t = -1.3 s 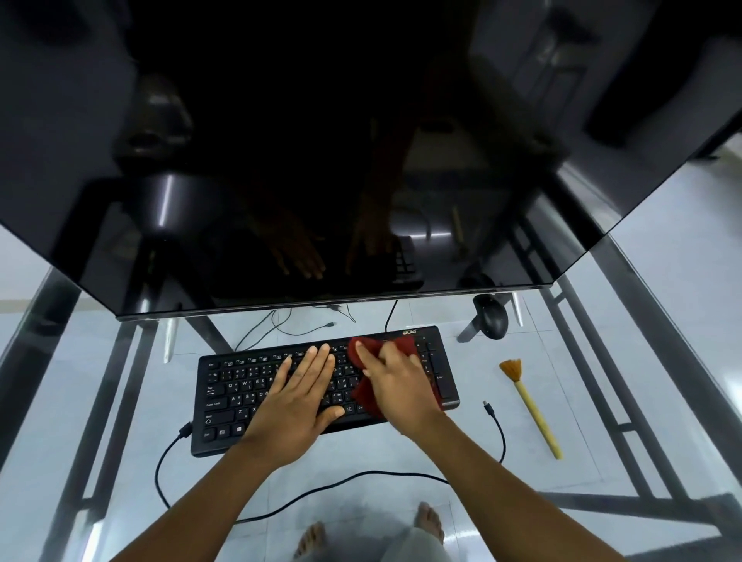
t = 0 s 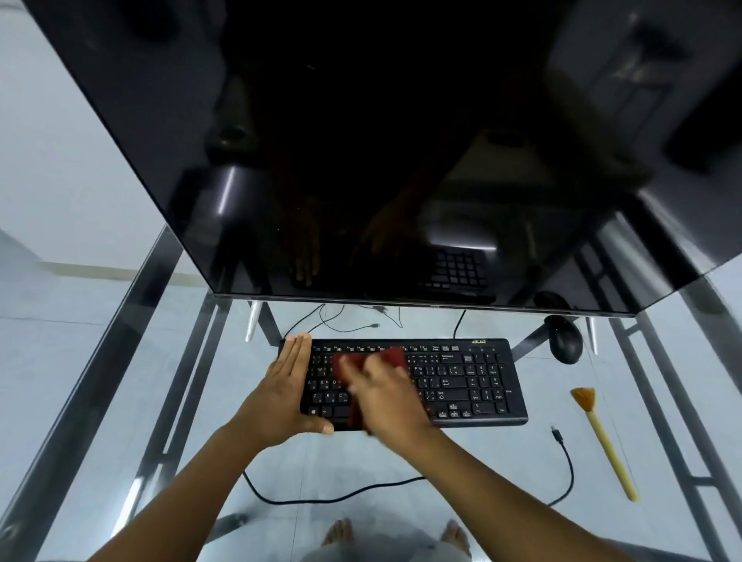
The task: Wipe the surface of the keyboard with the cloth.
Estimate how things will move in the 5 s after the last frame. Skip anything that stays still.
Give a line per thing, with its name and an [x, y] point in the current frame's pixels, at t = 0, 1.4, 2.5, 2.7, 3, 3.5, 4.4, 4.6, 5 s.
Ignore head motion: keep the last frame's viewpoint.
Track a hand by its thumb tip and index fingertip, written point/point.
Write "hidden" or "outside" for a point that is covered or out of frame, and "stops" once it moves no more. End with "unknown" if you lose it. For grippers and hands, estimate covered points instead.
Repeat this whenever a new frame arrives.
dark red cloth: [366, 378] [386, 412] [406, 374] [457, 372] [458, 396] [494, 370] [499, 393] [611, 405] [660, 430]
left hand: [342, 432]/[307, 333] [341, 428]/[302, 334] [380, 419]/[353, 347] [382, 411]/[357, 345] [436, 409]/[415, 340] [437, 416]/[419, 343] [457, 421]/[421, 355] [548, 401]/[507, 337] [642, 416]/[601, 357]
right hand: [356, 390]/[341, 356] [374, 421]/[353, 399] [395, 383]/[386, 350] [437, 360]/[433, 345] [438, 387]/[436, 365] [497, 363]/[495, 329] [483, 386]/[475, 371] [605, 360]/[606, 379] [650, 410]/[634, 389]

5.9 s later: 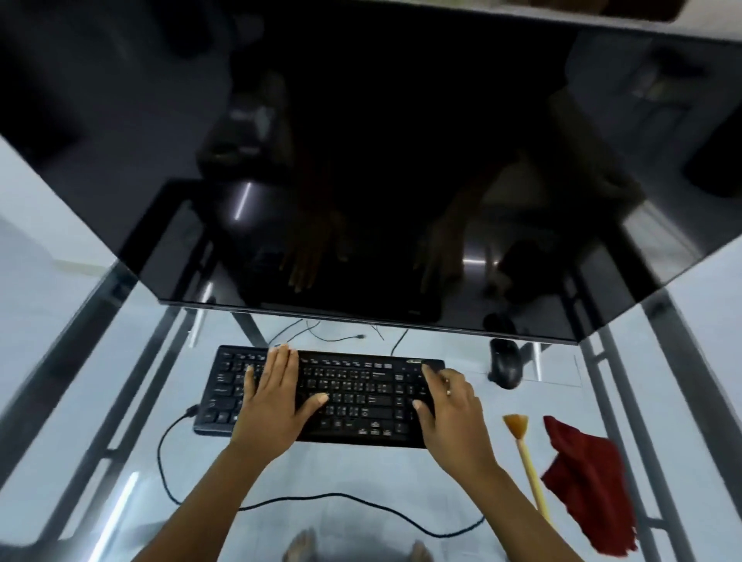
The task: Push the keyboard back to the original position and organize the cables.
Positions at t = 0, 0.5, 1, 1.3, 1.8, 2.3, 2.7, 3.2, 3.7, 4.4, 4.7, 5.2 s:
black keyboard: [325, 396] [322, 394] [320, 371] [319, 349] [317, 341] [323, 350] stops
black USB cable: [330, 495] [330, 495] [330, 495] [330, 495] [330, 495] [330, 495] [330, 495] [330, 495] [330, 495] [282, 412] [354, 245] [358, 271]
left hand: [324, 392]/[291, 347] [250, 386]/[218, 373] [215, 383]/[211, 382] [250, 372]/[226, 361] [250, 369]/[225, 343] [290, 374]/[260, 354] [346, 380]/[319, 360] [348, 380]/[320, 359] [197, 414]/[184, 383] [208, 279]/[217, 276] [273, 257]/[274, 332] outside
right hand: [420, 403]/[428, 370] [423, 411]/[444, 398] [423, 402]/[438, 394] [390, 379]/[424, 371] [389, 378]/[423, 354] [476, 378]/[495, 364] [487, 364]/[515, 357] [485, 354]/[514, 348] [381, 401]/[390, 370] [201, 343]/[186, 365] [338, 231]/[317, 244] [379, 319]/[332, 324]

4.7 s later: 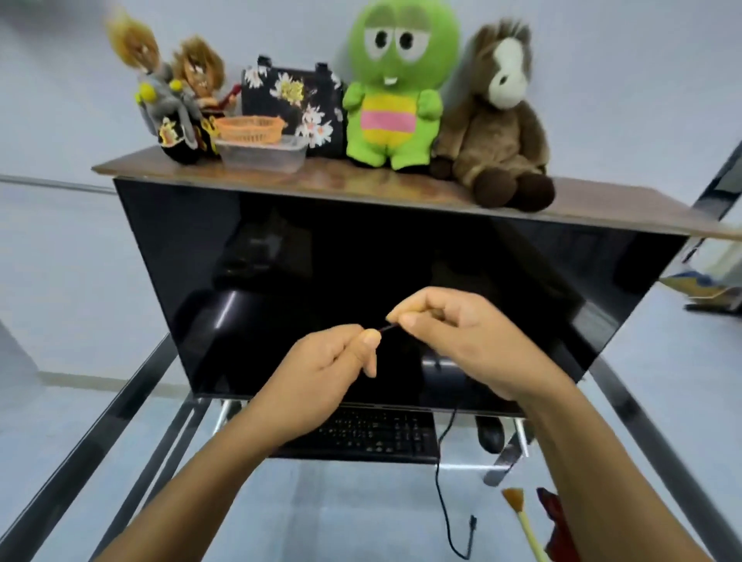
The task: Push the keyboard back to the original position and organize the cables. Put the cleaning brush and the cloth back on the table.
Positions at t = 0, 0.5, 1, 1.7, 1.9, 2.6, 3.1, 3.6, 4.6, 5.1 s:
dark red cloth: [559, 527] [559, 527] [559, 527] [559, 527] [559, 527] [559, 527] [559, 527] [559, 527] [559, 527] [598, 523]
black USB cable: [392, 328] [393, 334] [411, 277] [411, 297] [412, 279] [439, 303] [466, 381] [475, 435] [490, 429] [490, 429]
yellow cleaning brush: [527, 531] [527, 531] [527, 531] [527, 531] [527, 531] [527, 531] [527, 531] [537, 530] [556, 528] [556, 511]
left hand: [374, 326]/[368, 370] [401, 204]/[413, 215] [400, 120]/[449, 146] [433, 190]/[448, 225] [459, 268]/[441, 315] [442, 248]/[458, 315] [450, 368]/[468, 377] [467, 442]/[480, 444] [536, 480]/[516, 470] [544, 481]/[534, 471]
right hand: [402, 314]/[390, 321] [435, 350]/[409, 357] [433, 293]/[408, 305] [409, 326]/[407, 333] [447, 315]/[445, 324] [455, 309]/[443, 301] [499, 379]/[483, 365] [502, 450]/[497, 442] [609, 514]/[611, 507] [593, 496]/[590, 500]

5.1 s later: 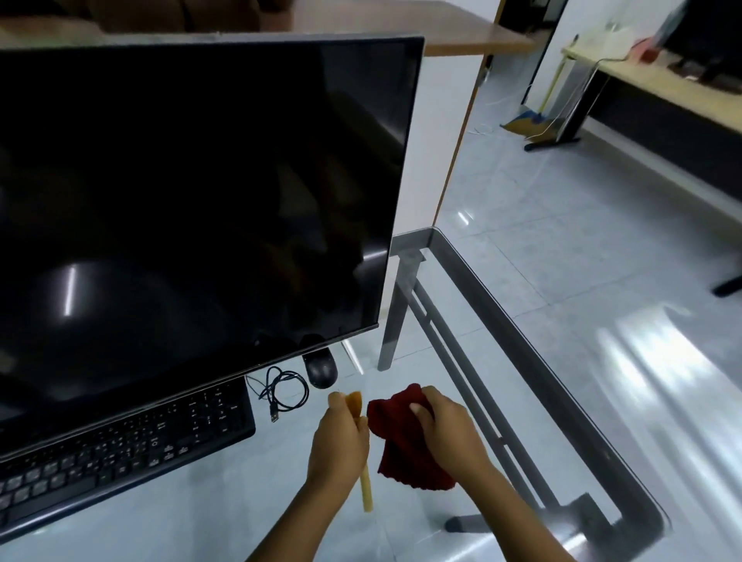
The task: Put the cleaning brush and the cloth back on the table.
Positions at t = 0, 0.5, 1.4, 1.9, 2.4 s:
dark red cloth: [410, 440] hidden outside outside outside
yellow cleaning brush: [362, 454] [438, 291] outside outside outside
left hand: [364, 410]/[353, 403] [418, 246]/[400, 219] outside outside/[311, 3] [329, 15]/[315, 14]
right hand: [414, 401]/[414, 403] [502, 224]/[495, 220] outside outside [405, 9]/outside

